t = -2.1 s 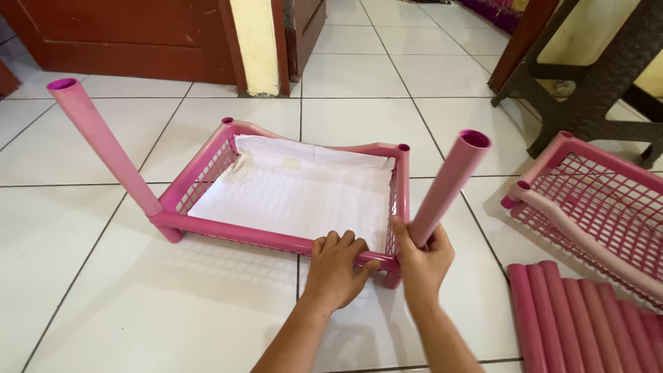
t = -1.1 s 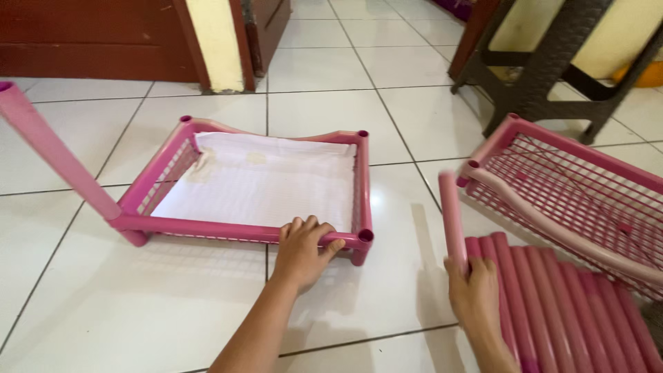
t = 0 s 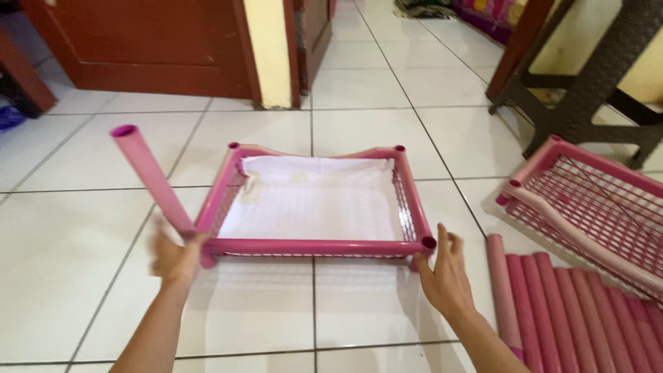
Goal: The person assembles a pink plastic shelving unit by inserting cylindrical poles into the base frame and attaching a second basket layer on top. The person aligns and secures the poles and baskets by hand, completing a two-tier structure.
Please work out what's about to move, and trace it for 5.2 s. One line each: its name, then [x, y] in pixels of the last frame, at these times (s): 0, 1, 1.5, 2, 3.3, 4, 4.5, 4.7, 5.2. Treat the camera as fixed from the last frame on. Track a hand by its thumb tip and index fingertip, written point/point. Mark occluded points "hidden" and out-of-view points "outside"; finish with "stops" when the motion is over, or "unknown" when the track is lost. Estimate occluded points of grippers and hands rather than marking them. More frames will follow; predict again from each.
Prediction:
pink plastic basket with white paper liner: [314, 205] [335, 189] [339, 193] [337, 191] [346, 193] [354, 172] [338, 140] [332, 144] [319, 146]
pink plastic pole: [156, 184] [385, 216] [380, 220] [382, 218] [479, 276] [490, 283] stops
short pink plastic foot: [208, 260] hidden hidden hidden hidden [389, 250] [365, 205] [360, 205] [348, 206]
short pink plastic foot: [415, 264] hidden hidden hidden hidden [443, 92] outside outside [325, 2]
short pink plastic foot: hidden [244, 228] [248, 232] [248, 232] [248, 232] [266, 253] [301, 296] [311, 300] [314, 303]
left hand: [210, 237]/[157, 221] [368, 289]/[360, 267] [370, 298]/[363, 272] [354, 279]/[360, 274] [374, 298]/[362, 280] [391, 235]/[369, 225] [345, 186]/[343, 194] [341, 188]/[337, 190] [328, 187]/[332, 199]
right hand: [418, 256]/[442, 227] [347, 225]/[361, 247] [346, 253]/[366, 253] [350, 231]/[361, 255] [472, 305]/[469, 274] [421, 261]/[410, 248] [359, 216]/[363, 194] [358, 226]/[348, 198] [360, 230]/[344, 201]

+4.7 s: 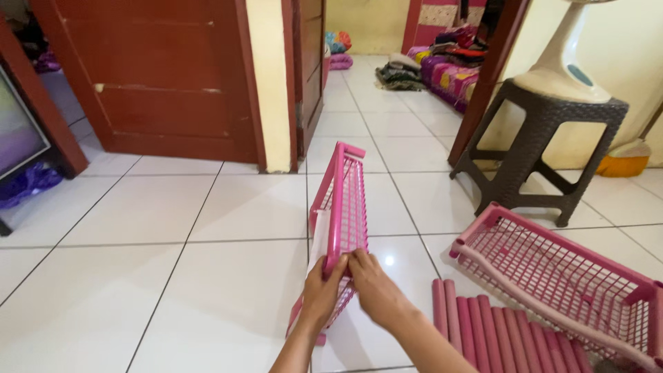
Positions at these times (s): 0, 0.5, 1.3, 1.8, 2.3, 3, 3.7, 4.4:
short pink plastic foot: [356, 268] [347, 269] [334, 271] [331, 272] [334, 276] [338, 276] [431, 307] [426, 342]
short pink plastic foot: [356, 151] [336, 154] [332, 155] [340, 155] stops
short pink plastic foot: [320, 339] [322, 341] [324, 345] stops
left hand: [344, 258]/[340, 257] [336, 257]/[336, 263] [322, 260]/[326, 266] [320, 260]/[325, 266] [320, 262]/[325, 267] [319, 263]/[324, 269] [323, 263]/[303, 251] [308, 240]/[299, 235]
right hand: [355, 283]/[348, 264] [356, 285]/[346, 266] [344, 281]/[338, 262] [338, 284]/[334, 269] [333, 286]/[331, 266] [336, 286]/[338, 269] [426, 314]/[435, 298] [428, 347]/[420, 316]

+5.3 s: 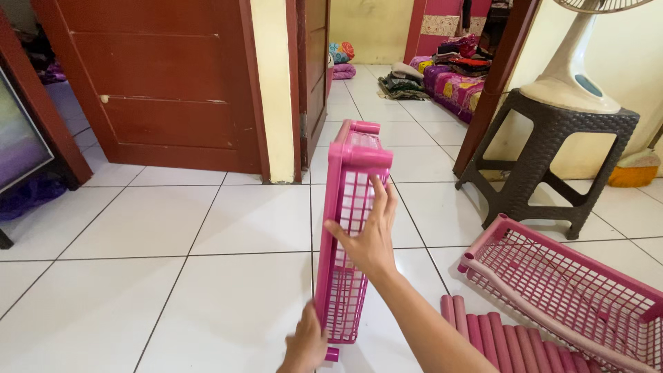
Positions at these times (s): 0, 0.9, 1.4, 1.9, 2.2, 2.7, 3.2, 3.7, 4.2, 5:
pink plastic basket with white paper liner: [350, 240] [352, 247] [365, 257] [356, 253] [350, 252] [347, 252] [350, 252] [354, 252] [359, 252] [360, 252]
short pink plastic foot: [375, 159] [385, 214] [389, 228] [381, 222] [374, 222] [367, 222] [367, 221] [381, 223] stops
short pink plastic foot: [368, 127] [364, 126] [383, 134] [373, 129] [361, 127] [360, 130] [358, 131] [372, 132] [380, 133] [381, 134]
left hand: [332, 326]/[316, 296] [362, 236]/[341, 180] [365, 244]/[364, 194] [355, 239]/[359, 192] [350, 248]/[353, 197] [346, 241]/[359, 204] [338, 244]/[349, 199] [355, 240]/[364, 198] [362, 242]/[372, 200] [363, 242]/[375, 201]
right hand: [324, 223]/[378, 177] [369, 209]/[372, 202] [388, 241]/[383, 219] [379, 231]/[379, 207] [377, 236]/[366, 210] [376, 232]/[361, 205] [370, 232]/[367, 217] [385, 224]/[380, 209] [394, 236]/[382, 210] [385, 229]/[379, 209]

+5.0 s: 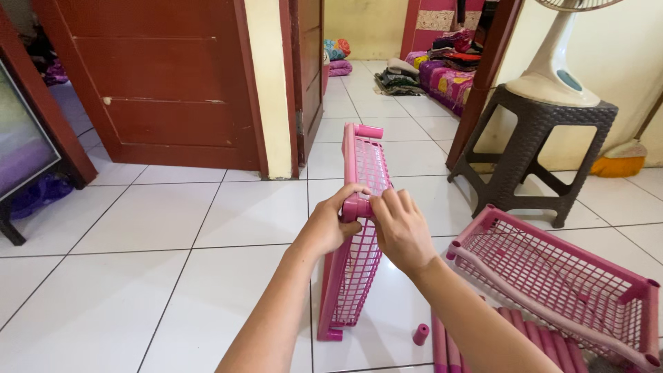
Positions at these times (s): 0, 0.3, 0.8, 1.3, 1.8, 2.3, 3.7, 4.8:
pink plastic basket with white paper liner: [354, 236] [357, 235] [340, 233] [360, 229] [369, 216] [362, 217] [340, 235] [330, 239]
short pink plastic foot: [373, 208] [373, 205] [426, 231] [453, 299] [430, 324] [424, 308] stops
short pink plastic foot: [372, 133] [374, 131] [344, 130] [365, 133] [376, 131] [368, 123] [371, 274] [339, 264]
short pink plastic foot: hidden hidden hidden hidden hidden hidden [359, 159] [331, 153]
left hand: [357, 228]/[368, 192] [356, 227]/[362, 191] [327, 225]/[332, 189] [356, 222]/[361, 186] [365, 220]/[371, 185] [371, 230]/[373, 194] [357, 268]/[345, 243] [321, 247]/[323, 265]
right hand: [376, 215]/[371, 197] [369, 215]/[367, 196] [414, 235]/[427, 221] [442, 305]/[450, 301] [437, 324]/[423, 316] [394, 166]/[378, 180] [365, 287]/[362, 265] [341, 274]/[336, 253]

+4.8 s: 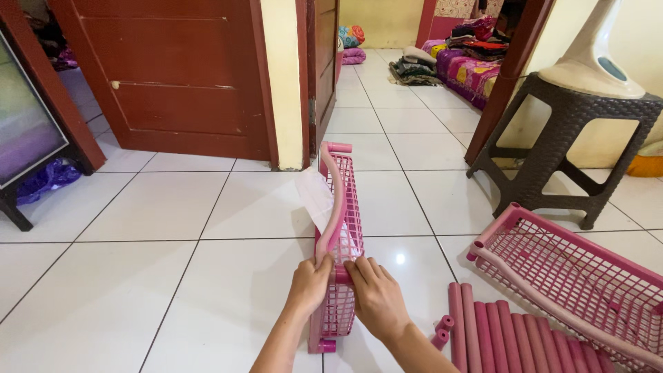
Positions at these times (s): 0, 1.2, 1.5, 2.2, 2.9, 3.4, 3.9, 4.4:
pink plastic basket with white paper liner: [340, 243] [342, 247] [342, 247] [344, 241] [345, 240] [341, 241] [344, 244] [355, 239]
short pink plastic foot: [350, 275] [354, 281] [353, 282] [352, 279] [352, 277] [352, 278] [437, 277] [434, 326]
short pink plastic foot: [342, 148] [350, 154] [350, 154] [353, 152] [354, 151] [350, 151] [357, 152] [369, 155]
left hand: [329, 254]/[331, 272] [335, 259]/[332, 279] [337, 258]/[334, 278] [336, 258]/[336, 277] [340, 257]/[339, 277] [337, 257]/[335, 276] [323, 256]/[330, 270] [345, 258]/[342, 279]
right hand: [352, 286]/[347, 263] [359, 294]/[354, 277] [361, 292]/[356, 272] [359, 290]/[352, 275] [364, 286]/[357, 269] [357, 289]/[353, 269] [422, 282]/[436, 266] [435, 318]/[430, 313]

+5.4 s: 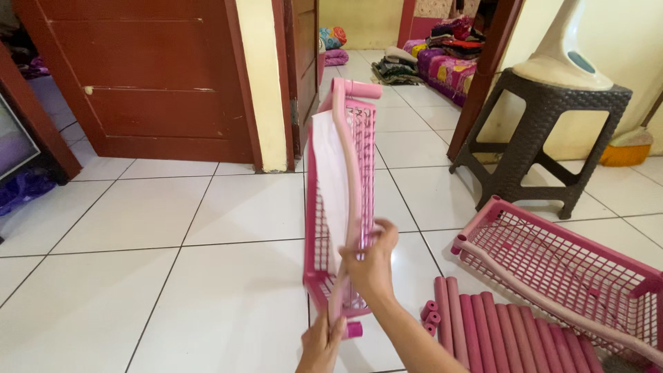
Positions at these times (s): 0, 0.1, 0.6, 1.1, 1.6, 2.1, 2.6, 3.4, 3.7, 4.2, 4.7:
pink plastic basket with white paper liner: [342, 202] [332, 211] [310, 218] [334, 228] [334, 232] [327, 229] [330, 222] [338, 224] stops
short pink plastic foot: [368, 91] [367, 106] [356, 186] [372, 202] [359, 201] [354, 201] [352, 192] stops
left hand: [345, 322]/[335, 301] [343, 344]/[332, 313] [349, 241]/[325, 211] [358, 253]/[343, 226] [330, 193]/[334, 175] [327, 190]/[330, 179] [328, 185]/[329, 174] [332, 184]/[336, 173] [331, 182]/[334, 171] [333, 182]/[337, 172] [328, 184]/[333, 173]
right hand: [344, 250]/[370, 223] [350, 266]/[365, 244] [351, 301]/[354, 284] [367, 211]/[371, 174] [364, 215]/[350, 192] [361, 210]/[348, 187] [362, 207]/[353, 186] [377, 210]/[361, 193] [366, 207]/[357, 184] [362, 205]/[358, 190] [360, 206]/[356, 188]

